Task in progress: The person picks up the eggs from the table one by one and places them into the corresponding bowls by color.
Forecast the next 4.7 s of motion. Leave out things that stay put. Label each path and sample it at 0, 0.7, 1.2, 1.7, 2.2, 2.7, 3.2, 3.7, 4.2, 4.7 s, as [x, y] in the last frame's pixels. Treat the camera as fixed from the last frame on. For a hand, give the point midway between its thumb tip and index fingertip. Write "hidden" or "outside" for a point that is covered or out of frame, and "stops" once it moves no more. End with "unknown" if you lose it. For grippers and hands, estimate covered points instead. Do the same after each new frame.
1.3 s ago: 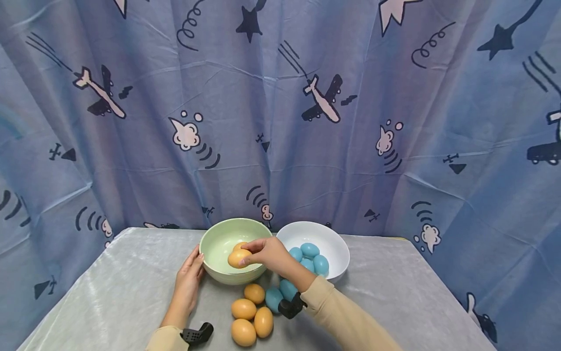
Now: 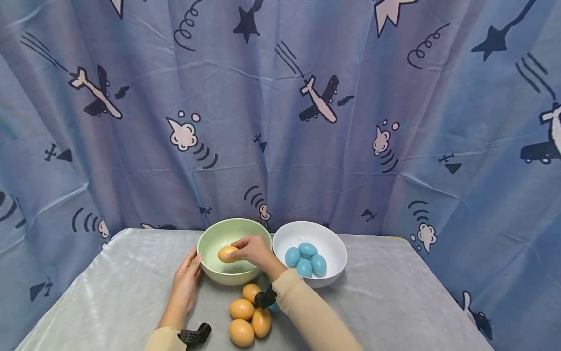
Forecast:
orange egg: [228, 254] [229, 261] [230, 264] [231, 265] stops
right hand: [238, 252] [238, 259] [239, 264] [240, 263] [244, 253] [262, 273] [270, 297] [273, 312] [271, 318] [267, 321]

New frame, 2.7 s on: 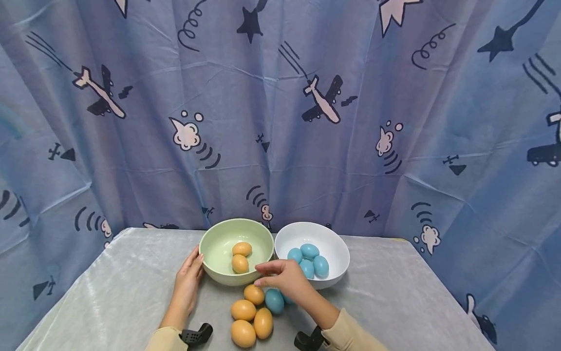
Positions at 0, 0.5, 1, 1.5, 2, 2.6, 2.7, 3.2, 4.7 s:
orange egg: [263, 324] [263, 324] [263, 324] [263, 324] [263, 322] [263, 323] [263, 323] [263, 324] [261, 304]
right hand: [264, 274] [272, 297] [275, 313] [273, 319] [269, 322] [269, 325] [269, 326] [270, 326] [268, 304]

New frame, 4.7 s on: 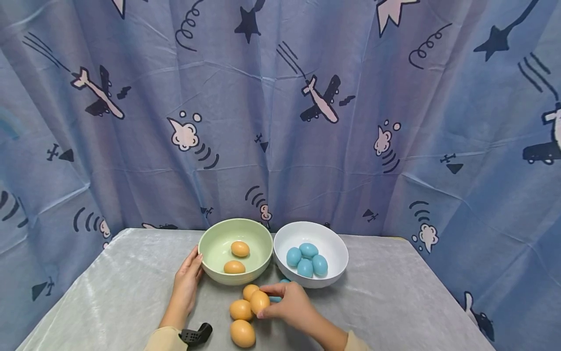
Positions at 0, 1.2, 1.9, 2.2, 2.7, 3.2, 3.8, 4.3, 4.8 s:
orange egg: [260, 303] [253, 264] [248, 256] [246, 256] [247, 256] [246, 259] [245, 263] stops
right hand: [267, 303] [260, 262] [256, 254] [254, 254] [254, 256] [254, 258] [252, 257] [248, 268] [256, 288]

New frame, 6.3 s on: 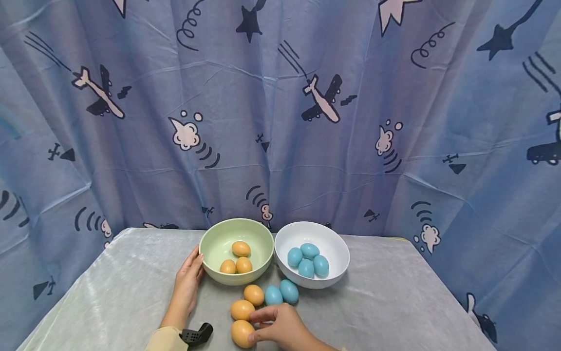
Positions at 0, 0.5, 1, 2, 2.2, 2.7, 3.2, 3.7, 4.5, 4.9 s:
orange egg: [243, 333] [242, 335] [241, 335] [239, 293] [238, 283] [233, 265] [231, 256] [225, 251] [220, 258] [218, 261]
right hand: [258, 327] [255, 333] [251, 333] [251, 291] [250, 281] [245, 264] [241, 254] [236, 251] [229, 258] [232, 256]

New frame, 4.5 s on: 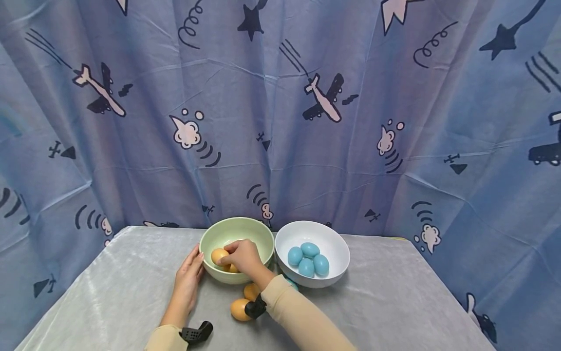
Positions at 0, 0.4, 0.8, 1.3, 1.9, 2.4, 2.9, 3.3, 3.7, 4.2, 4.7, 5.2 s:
blue egg: [274, 298] [274, 298] [274, 298] [274, 298] [274, 298] [274, 298] [275, 298] [274, 297] [272, 298] [270, 297] [270, 296] [271, 283]
right hand: [230, 257] [232, 255] [244, 254] [270, 270] [281, 287] [282, 295] [281, 297] [278, 298] [280, 298] [279, 298] [278, 296] [280, 283]

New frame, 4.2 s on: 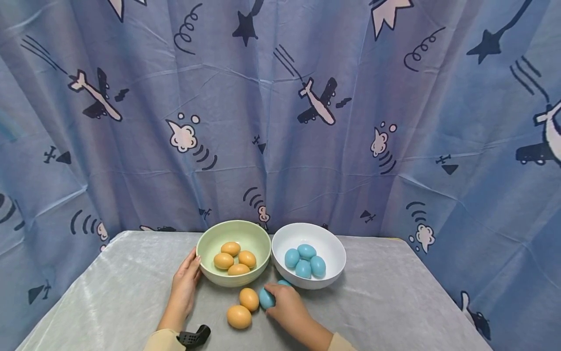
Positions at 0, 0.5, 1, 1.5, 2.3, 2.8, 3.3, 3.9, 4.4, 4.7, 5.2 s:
blue egg: [267, 298] [268, 298] [268, 284] [275, 273] [287, 262] [292, 259] [291, 262] [291, 265] [296, 267] stops
right hand: [276, 299] [275, 297] [277, 285] [284, 272] [295, 261] [300, 257] [300, 261] [301, 262] [297, 269] [297, 284] [302, 294]

